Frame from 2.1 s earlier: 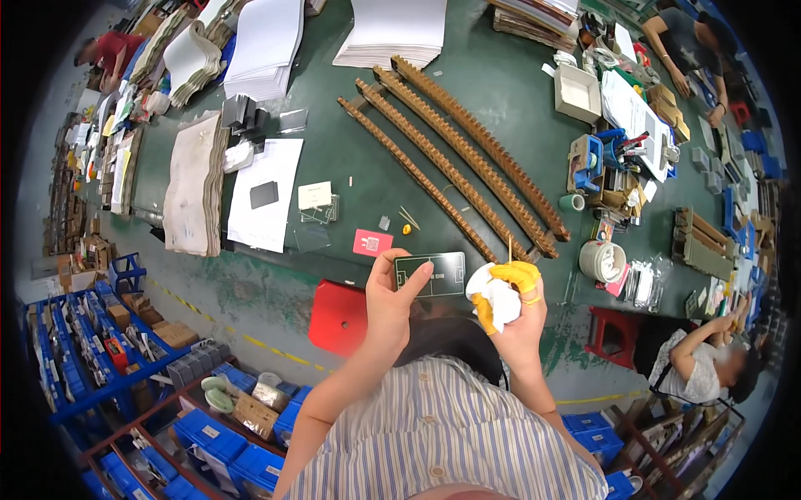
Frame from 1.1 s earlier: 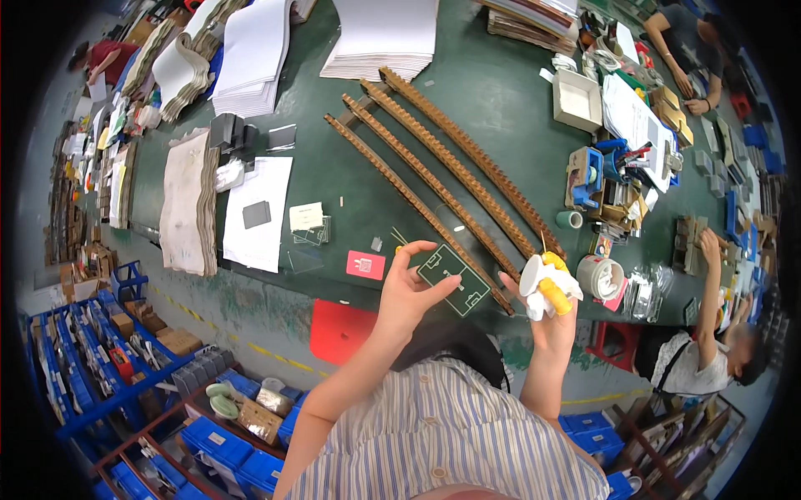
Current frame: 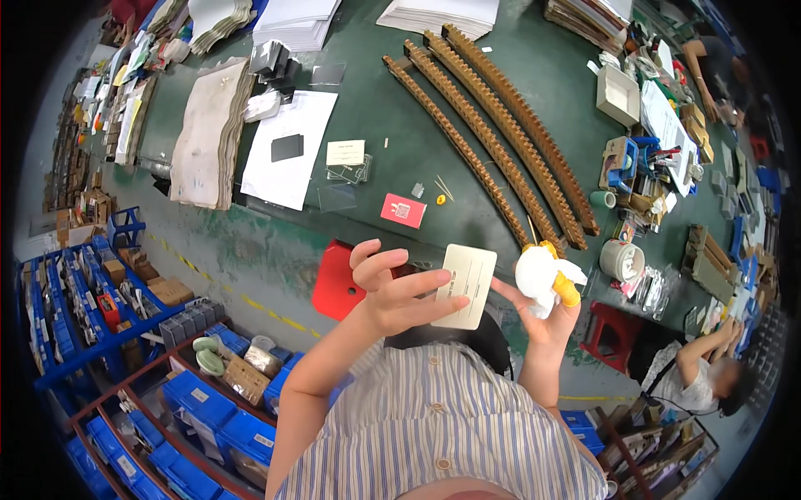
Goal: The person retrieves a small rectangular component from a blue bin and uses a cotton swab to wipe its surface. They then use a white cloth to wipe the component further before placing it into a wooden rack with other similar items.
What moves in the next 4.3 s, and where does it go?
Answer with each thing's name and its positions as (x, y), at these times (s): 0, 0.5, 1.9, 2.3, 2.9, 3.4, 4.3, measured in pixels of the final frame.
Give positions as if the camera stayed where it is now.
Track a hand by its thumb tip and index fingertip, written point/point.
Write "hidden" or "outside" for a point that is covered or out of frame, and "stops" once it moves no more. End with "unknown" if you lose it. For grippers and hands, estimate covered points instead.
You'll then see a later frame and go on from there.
green and cream printed card: (463, 287) (495, 339) (529, 324) (528, 289) (538, 264) (517, 226) (508, 207)
crumpled white cloth: (543, 278) (571, 328) (598, 284) (615, 274) (598, 280) (569, 269) (567, 265)
thin wooden swab stick: (532, 231) (574, 275) (621, 236) (632, 220) (618, 222) (590, 219) (585, 213)
left hand: (458, 292)/(469, 302) (478, 342)/(492, 356) (505, 329)/(517, 336) (508, 300)/(524, 302) (519, 276)/(539, 277) (503, 248)/(524, 244) (506, 221)/(524, 221)
right hand: (568, 282)/(552, 250) (597, 342)/(580, 297) (593, 281)/(612, 272) (611, 262)/(625, 254) (591, 271)/(612, 257) (559, 265)/(582, 248) (556, 252)/(579, 239)

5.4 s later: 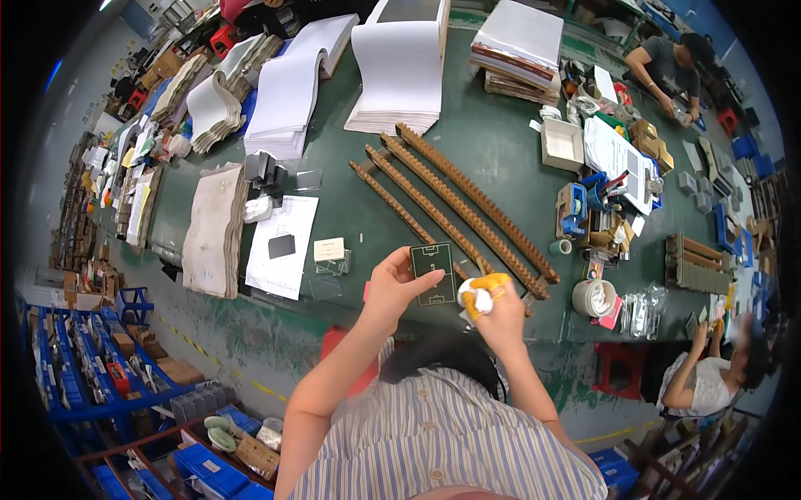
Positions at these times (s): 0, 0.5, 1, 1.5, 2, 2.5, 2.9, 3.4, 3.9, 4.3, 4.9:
green and cream printed card: (433, 274) (422, 278) (441, 281) (435, 275) (433, 267) (433, 265) (395, 267) (350, 296) (371, 277) (407, 257) (431, 184)
crumpled white cloth: (476, 300) (437, 317) (438, 310) (438, 310) (438, 310) (438, 310) (438, 308) (438, 312) (434, 304) stops
thin wooden swab stick: (482, 266) (458, 267) (489, 251) (527, 284) (497, 281) (473, 279) (458, 277) (442, 290) (442, 280) (461, 267) (497, 269)
left hand: (440, 275)/(431, 258) (428, 275)/(418, 257) (444, 278)/(435, 257) (439, 269)/(431, 252) (435, 257)/(420, 241) (435, 254)/(421, 239) (393, 260)/(391, 254) (351, 291)/(331, 282) (373, 273)/(349, 256) (400, 262)/(401, 246) (433, 186)/(430, 158)
right hand: (469, 298)/(478, 287) (442, 303)/(448, 282) (475, 285)/(479, 256) (476, 313)/(494, 293) (452, 342)/(461, 325) (449, 335)/(454, 321) (443, 313)/(449, 291) (439, 320)/(444, 301) (445, 313)/(440, 292) (446, 299)/(455, 277) (477, 294)/(489, 278)

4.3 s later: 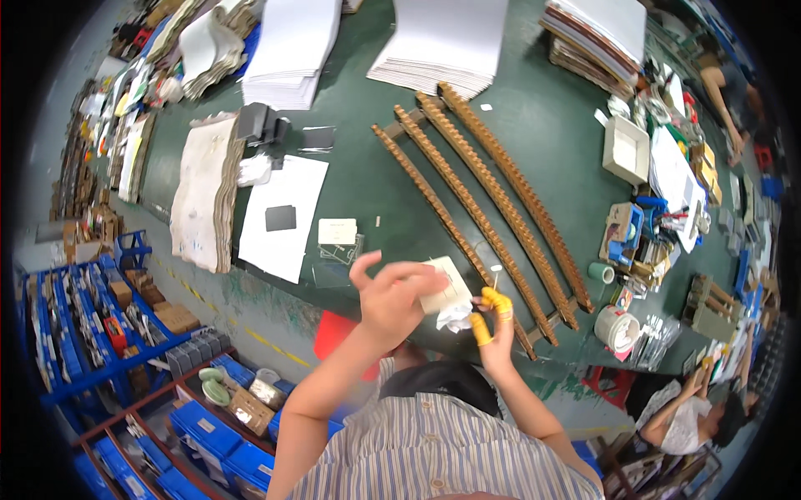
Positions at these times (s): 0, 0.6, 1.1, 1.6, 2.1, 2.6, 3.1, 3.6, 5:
green and cream printed card: (441, 285) (479, 178) (446, 97) (429, 85) (430, 90) stops
thin wooden swab stick: (496, 281) (532, 288) (547, 296) (550, 287) (544, 289) (548, 290) (552, 294) (503, 284) hidden
left hand: (431, 290)/(437, 277) (481, 181)/(483, 141) (447, 103)/(459, 71) (429, 87)/(434, 64) (430, 94)/(437, 70) (431, 97)/(436, 68) (405, 90)/(397, 59) (349, 212)/(386, 182) (400, 315)/(373, 301)
right hand: (472, 317)/(486, 293) (506, 315)/(523, 298) (526, 319)/(538, 304) (526, 312)/(540, 295) (518, 315)/(532, 299) (518, 314)/(535, 299) (510, 323)/(529, 304) (472, 322)/(486, 298) (429, 320)/(423, 308)

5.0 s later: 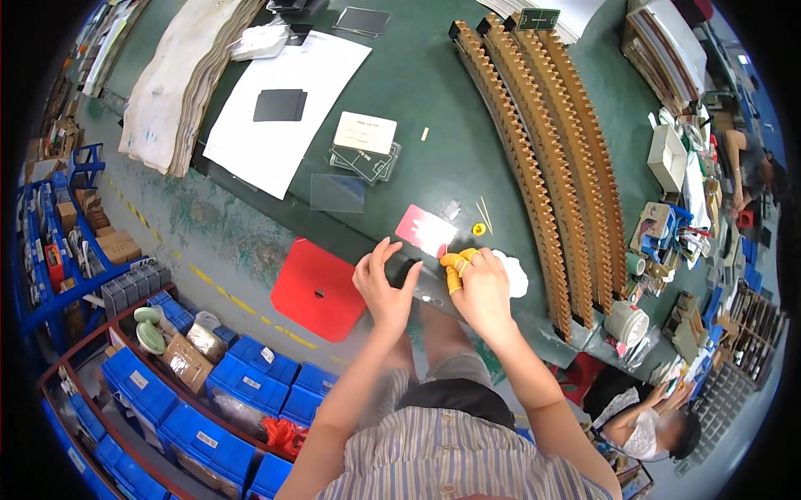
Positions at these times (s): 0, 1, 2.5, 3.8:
left hand: (419, 265)/(388, 240) (455, 260)/(474, 259) (495, 258)/(508, 261) (482, 318)/(480, 320)
right hand: (459, 277)/(455, 261) (462, 293)/(511, 210) (529, 324)/(506, 301) (535, 277)/(497, 317)

